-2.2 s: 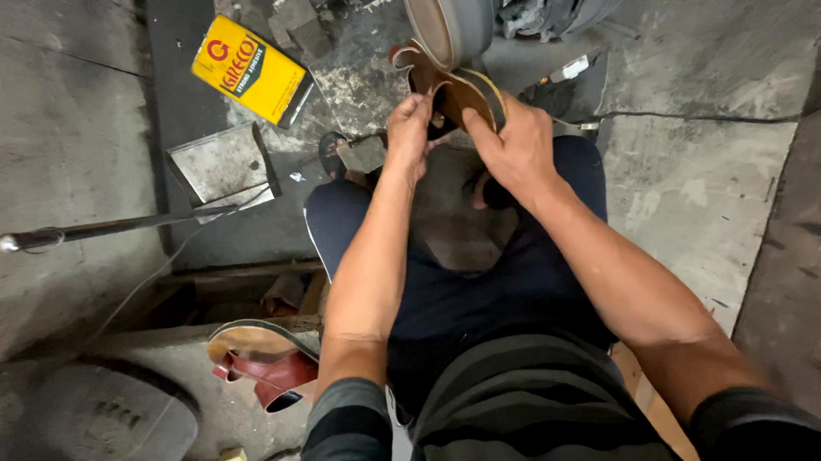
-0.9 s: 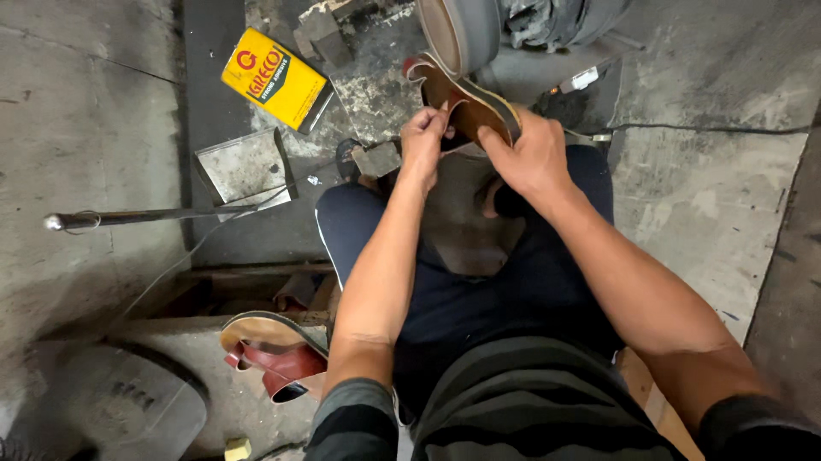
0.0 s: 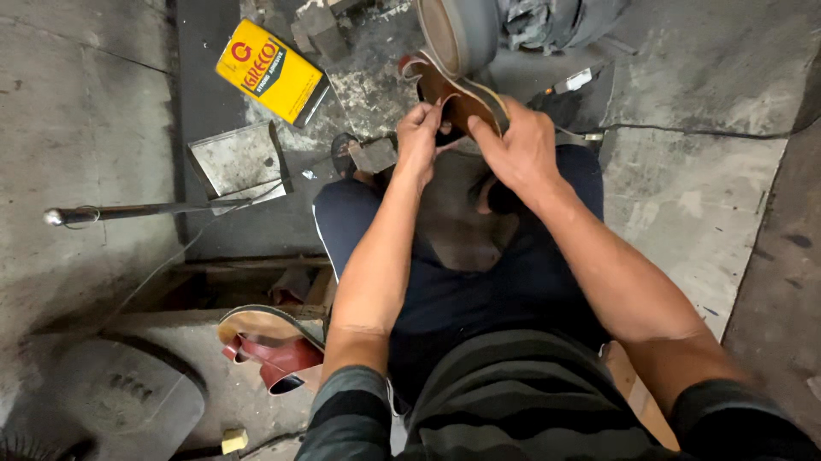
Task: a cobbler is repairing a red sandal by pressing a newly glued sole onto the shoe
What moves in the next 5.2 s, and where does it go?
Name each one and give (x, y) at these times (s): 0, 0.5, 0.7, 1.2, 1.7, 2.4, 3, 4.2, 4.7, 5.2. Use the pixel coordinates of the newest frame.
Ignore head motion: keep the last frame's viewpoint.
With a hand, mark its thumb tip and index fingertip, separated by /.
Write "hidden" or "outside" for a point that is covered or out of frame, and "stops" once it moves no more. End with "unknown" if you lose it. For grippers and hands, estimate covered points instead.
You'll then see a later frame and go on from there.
red leather sandal: (454, 102) (458, 110) (463, 118) (445, 100) (437, 97) (439, 96) (458, 99) (444, 102) stops
left hand: (441, 106)/(445, 119) (442, 112)/(446, 121) (447, 121)/(448, 129) (431, 102)/(433, 118) (424, 100)/(427, 117) (427, 100)/(429, 118) (447, 98)/(448, 111) (398, 70)/(402, 70) (403, 67)/(407, 66) (406, 65)/(410, 69)
right hand: (472, 116)/(491, 120) (476, 129)/(488, 130) (480, 143)/(501, 151) (460, 111)/(478, 120) (446, 99)/(470, 116) (455, 102)/(475, 118) (476, 113)/(491, 125) (466, 108)/(478, 123) (472, 110)/(485, 126) (477, 115)/(473, 98)

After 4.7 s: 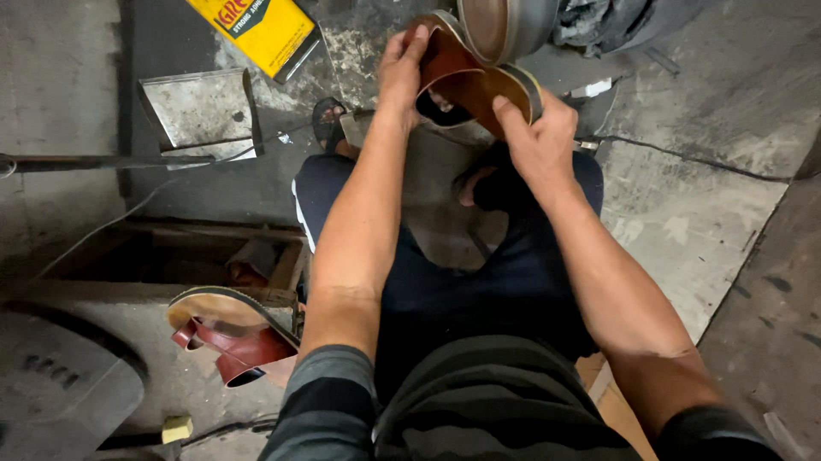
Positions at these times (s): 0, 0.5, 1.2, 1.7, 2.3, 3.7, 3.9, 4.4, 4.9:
red leather sandal: (471, 81) (475, 83) (491, 102) (501, 121) (510, 134) (507, 142) (503, 118) (500, 123) (513, 163)
left hand: (422, 33)/(423, 32) (429, 31)/(430, 36) (443, 46)/(444, 50) (453, 59)/(454, 63) (470, 74)/(475, 74) (475, 76)/(468, 69) (459, 61)/(457, 61) (471, 55)/(467, 59) (500, 94)/(489, 83)
right hand: (503, 100)/(513, 121) (511, 108)/(509, 87) (527, 135)/(527, 119) (532, 164)/(534, 142) (543, 184)/(551, 159) (517, 212)/(537, 178) (574, 145)/(546, 126) (521, 154)/(522, 121) (526, 213)/(529, 169)

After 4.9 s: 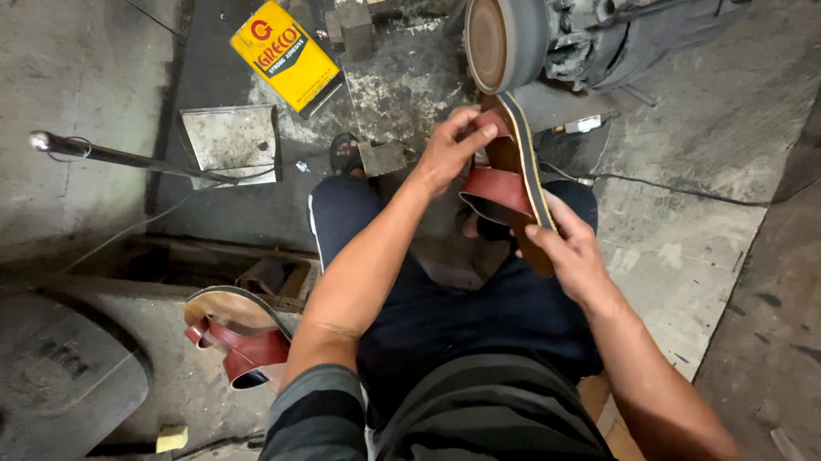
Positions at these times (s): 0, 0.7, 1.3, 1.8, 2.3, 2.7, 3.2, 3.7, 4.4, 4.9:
red leather sandal: (512, 186) (488, 122) (504, 164) (515, 197) (494, 159) (494, 162) (494, 179) stops
left hand: (500, 127)/(491, 119) (448, 79)/(450, 83) (481, 104)/(477, 104) (505, 139)/(496, 132) (463, 97)/(467, 90) (465, 103)/(459, 89) (477, 122)/(472, 104) (504, 157)/(491, 126) (484, 126)/(480, 120) (503, 154)/(494, 129)
right hand: (524, 227)/(526, 190) (506, 132)/(505, 141) (518, 195)/(517, 174) (511, 173)/(520, 140) (474, 120)/(469, 121) (482, 133)/(475, 138) (486, 151)/(481, 120) (485, 173)/(497, 148) (479, 132)/(486, 141) (495, 154)/(505, 151)

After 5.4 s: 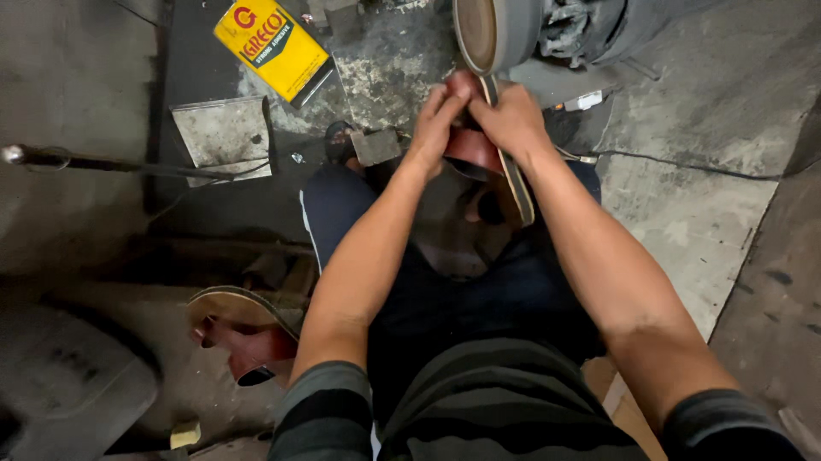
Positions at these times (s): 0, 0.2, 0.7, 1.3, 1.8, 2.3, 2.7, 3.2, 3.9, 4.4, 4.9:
red leather sandal: (489, 150) (492, 150) (492, 156) (484, 153) (484, 150) (480, 148) (481, 148) (488, 141) (487, 145) (487, 143) (495, 134)
left hand: (465, 95)/(467, 94) (465, 94)/(464, 101) (482, 119)/(481, 113) (477, 105)/(478, 109) (487, 114)/(480, 111) (485, 116)/(477, 113) (488, 119)/(480, 109) (496, 129)/(488, 111) (491, 117)/(487, 105) (494, 121)/(487, 106) (507, 137)/(498, 111)
right hand: (472, 98)/(481, 112) (475, 100)/(486, 115) (494, 129)/(496, 131) (478, 110)/(479, 109) (486, 116)/(490, 123) (485, 116)/(488, 119) (489, 119)/(487, 117) (495, 127)/(499, 126) (492, 117)/(490, 112) (496, 124)/(496, 120) (504, 127)/(508, 128)

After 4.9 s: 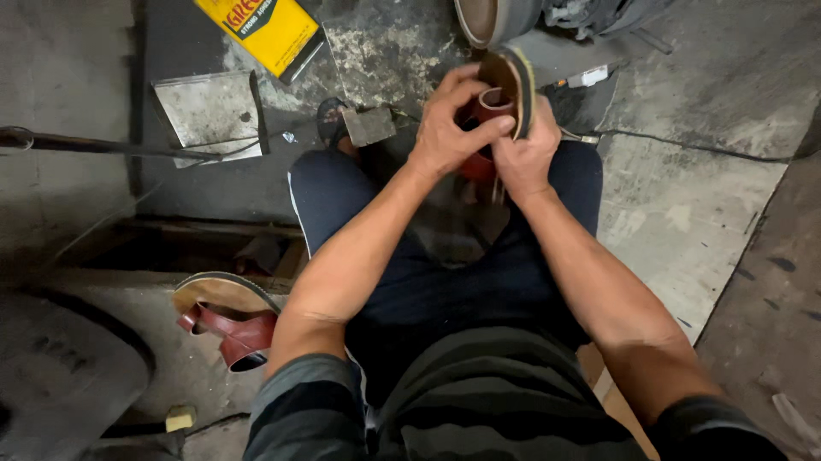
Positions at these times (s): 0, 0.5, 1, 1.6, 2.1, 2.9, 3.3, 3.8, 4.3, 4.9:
red leather sandal: (495, 118) (491, 134) (489, 136) (490, 123) (482, 130) (482, 127) (491, 117) (470, 119) (473, 111) (488, 111)
left hand: (508, 122)/(499, 93) (472, 63)/(477, 61) (487, 86)/(487, 89) (501, 116)/(495, 91) (485, 103)/(483, 89) (489, 101)/(484, 82) (502, 126)/(502, 98) (490, 122)/(461, 103) (484, 112)/(469, 92) (502, 125)/(495, 102)
right hand: (505, 110)/(509, 111) (475, 77)/(482, 89) (490, 93)/(493, 104) (497, 111)/(510, 96) (472, 82)/(478, 101) (489, 72)/(501, 105) (497, 92)/(495, 84) (467, 68)/(483, 96) (469, 64)/(490, 90) (499, 85)/(496, 92)

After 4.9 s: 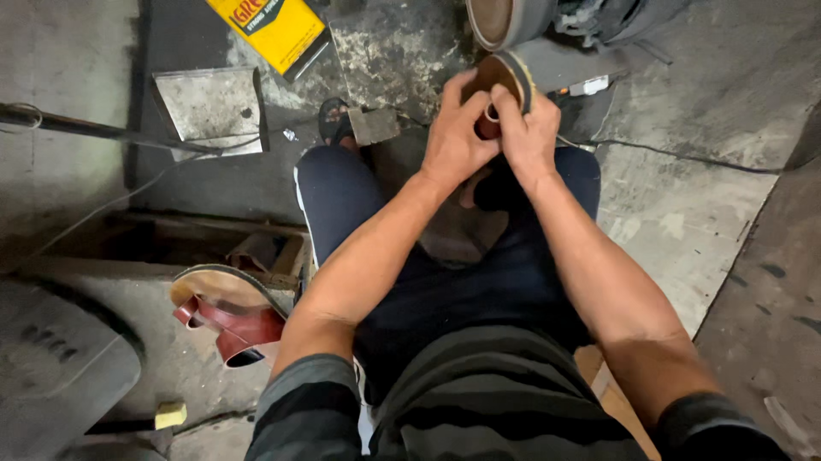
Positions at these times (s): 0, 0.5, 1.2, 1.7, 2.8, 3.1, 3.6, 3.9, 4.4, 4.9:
left hand: (506, 126)/(500, 103) (495, 108)/(478, 94) (495, 119)/(486, 100) (502, 120)/(500, 89) (490, 115)/(480, 90) (500, 116)/(491, 78) (498, 118)/(488, 92) (491, 107)/(481, 95) (500, 121)/(493, 99) (500, 129)/(507, 100)
right hand: (505, 86)/(502, 94) (475, 61)/(490, 86) (493, 68)/(510, 98) (505, 76)/(511, 98) (483, 64)/(497, 89) (497, 71)/(512, 97) (485, 67)/(501, 97) (476, 63)/(503, 89) (501, 77)/(501, 91) (521, 94)/(521, 91)

